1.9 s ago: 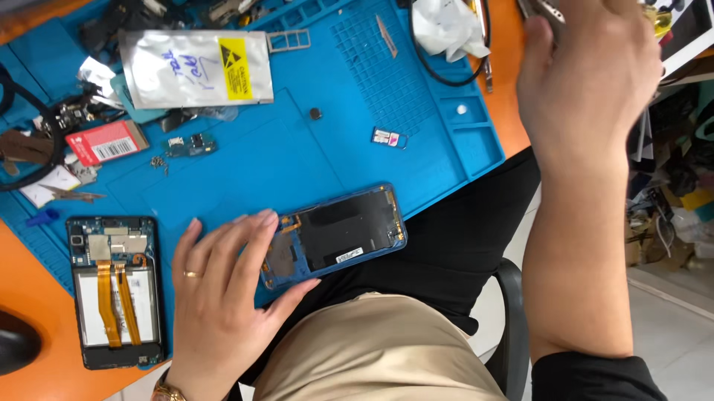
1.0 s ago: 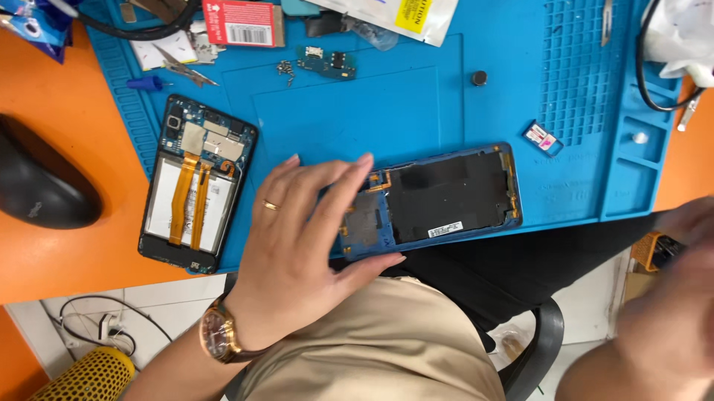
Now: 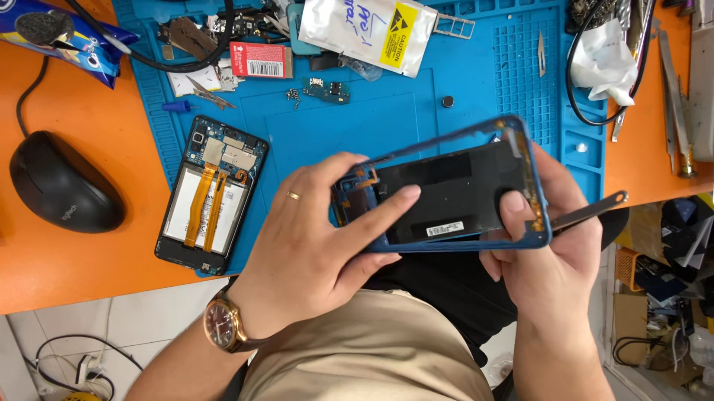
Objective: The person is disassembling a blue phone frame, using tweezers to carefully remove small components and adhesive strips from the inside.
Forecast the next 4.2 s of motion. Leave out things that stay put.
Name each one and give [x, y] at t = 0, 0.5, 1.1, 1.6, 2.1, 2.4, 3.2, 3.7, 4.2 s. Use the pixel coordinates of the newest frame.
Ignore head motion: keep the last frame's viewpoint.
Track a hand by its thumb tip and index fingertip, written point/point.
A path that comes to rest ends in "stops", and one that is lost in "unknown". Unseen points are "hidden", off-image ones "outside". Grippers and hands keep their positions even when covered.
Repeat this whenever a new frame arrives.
blue phone frame: [440, 192] [132, 187] [191, 187] [199, 172] [407, 207] [399, 197] [395, 194] [396, 194] [401, 194]
black phone back cover: [444, 200] [417, 220] [654, 133] outside hidden hidden hidden hidden hidden
metal tweezers: [575, 217] [568, 216] outside outside hidden hidden [399, 230] [392, 232] [384, 224]
left hand: [395, 252]/[411, 192] [242, 293]/[151, 164] [238, 275]/[156, 136] [280, 277]/[191, 148] [382, 253]/[370, 176] [376, 265]/[350, 182] [377, 239]/[349, 172] stops
right hand: [512, 201]/[517, 144] [500, 211]/[502, 137] outside outside [680, 140]/[674, 170] [600, 261]/[576, 266] [379, 232]/[382, 216] [379, 228]/[374, 217] [371, 220]/[369, 213]

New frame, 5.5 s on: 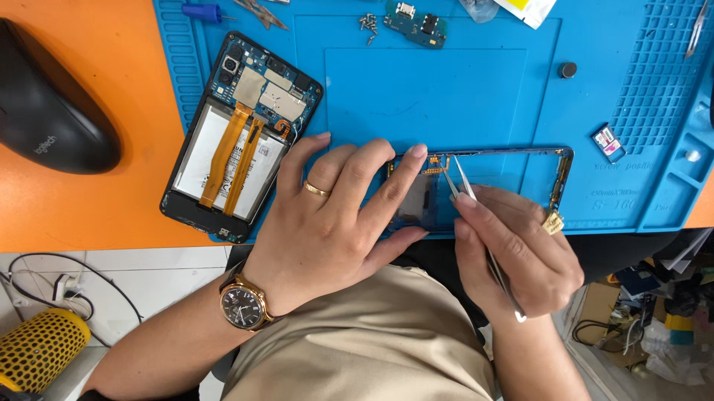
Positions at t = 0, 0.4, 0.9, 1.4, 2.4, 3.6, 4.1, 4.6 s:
metal tweezers: [485, 239] [481, 239] [447, 215] [495, 241] [463, 241] [469, 236] [458, 237] [501, 247]
right hand: [466, 214]/[462, 202] [459, 209]/[455, 198] [430, 212]/[431, 207] [462, 203]/[459, 192] [443, 224]/[443, 209] [453, 216]/[449, 202] [436, 220]/[440, 204] [467, 249]/[483, 204]

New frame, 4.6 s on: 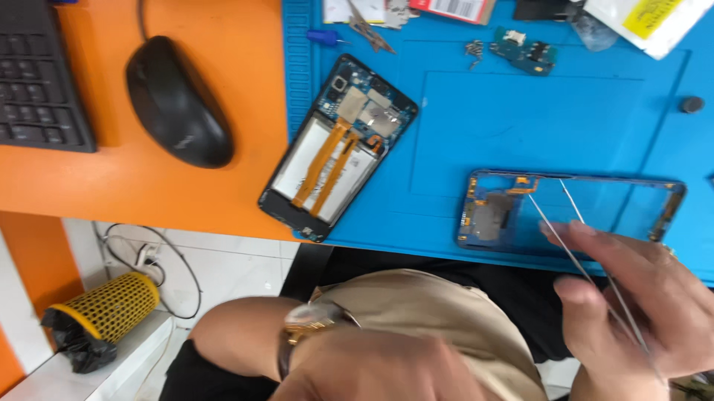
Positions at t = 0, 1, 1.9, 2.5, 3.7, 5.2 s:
metal tweezers: [602, 281] [696, 258] [578, 185] [583, 177] [567, 177] [647, 186]
small metal strip with orange flex tab: [518, 177] [518, 177] [518, 177] [518, 177] [515, 178] [537, 170]
right hand: [560, 277]/[582, 231] [713, 345]/[632, 253] [593, 199]/[595, 172] [594, 185]/[582, 163] [614, 201]/[583, 169] [635, 193]/[626, 159]

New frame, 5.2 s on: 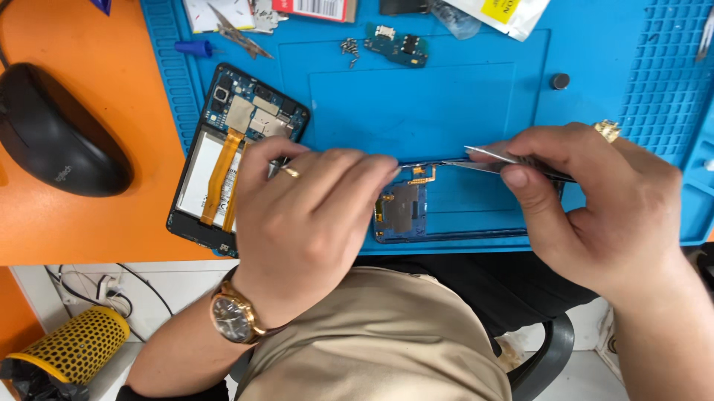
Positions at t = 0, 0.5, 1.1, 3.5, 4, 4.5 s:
blue phone frame: [466, 200] [466, 200] [466, 200] [466, 229] [476, 227] [475, 228]
metal tweezers: [524, 167] [566, 303] [571, 337] hidden hidden hidden
small metal strip with orange flex tab: [413, 166] [465, 274] [459, 284] [400, 116] stops
perforated metal tweezers: hidden hidden hidden hidden [620, 206] outside
left hand: [377, 163]/[390, 169] [437, 279]/[441, 268] [432, 292]/[437, 278] [409, 287]/[386, 165] [412, 285]/[361, 157] [406, 273]/[400, 158]
right hand: [514, 175]/[507, 143] [484, 291]/[494, 247] [467, 283]/[487, 265] unknown

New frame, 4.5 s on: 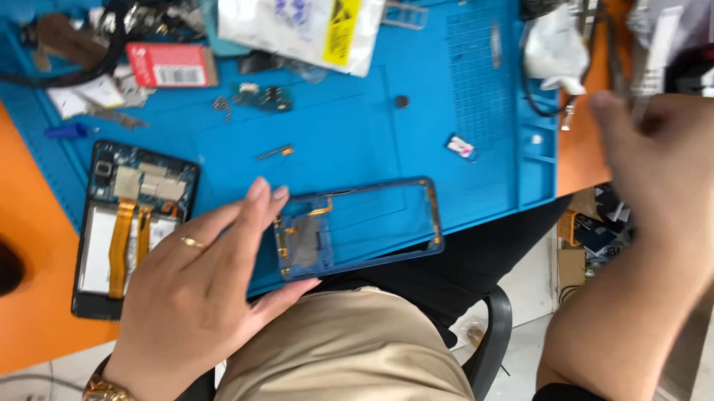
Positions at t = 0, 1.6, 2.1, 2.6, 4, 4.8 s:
crumpled white tissue: [554, 50] hidden hidden [469, 71] [346, 179] [313, 199]
left hand: [317, 286]/[262, 185] [337, 294]/[279, 224] [341, 289]/[274, 210] [339, 299]/[219, 200] [333, 295]/[217, 198] [333, 299]/[215, 190]

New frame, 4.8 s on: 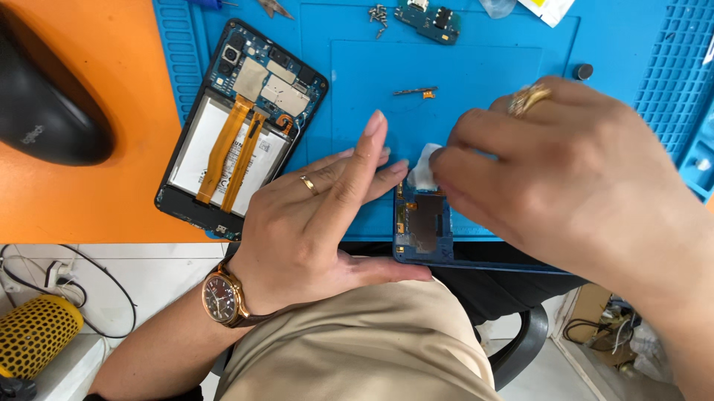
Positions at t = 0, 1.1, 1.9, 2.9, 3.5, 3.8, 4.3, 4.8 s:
blue phone frame: [491, 228] [496, 226] [494, 211] stops
crumpled white tissue: [426, 167] [693, 332] [533, 340] [226, 289] outside stops
left hand: [436, 281]/[376, 131] [443, 288]/[382, 128] outside/[501, 281] [114, 380]/[204, 307] outside outside outside outside/[460, 398]
right hand: [446, 182]/[450, 166] [627, 293]/[619, 312] [563, 381]/[552, 346] [392, 372]/[329, 295] unknown

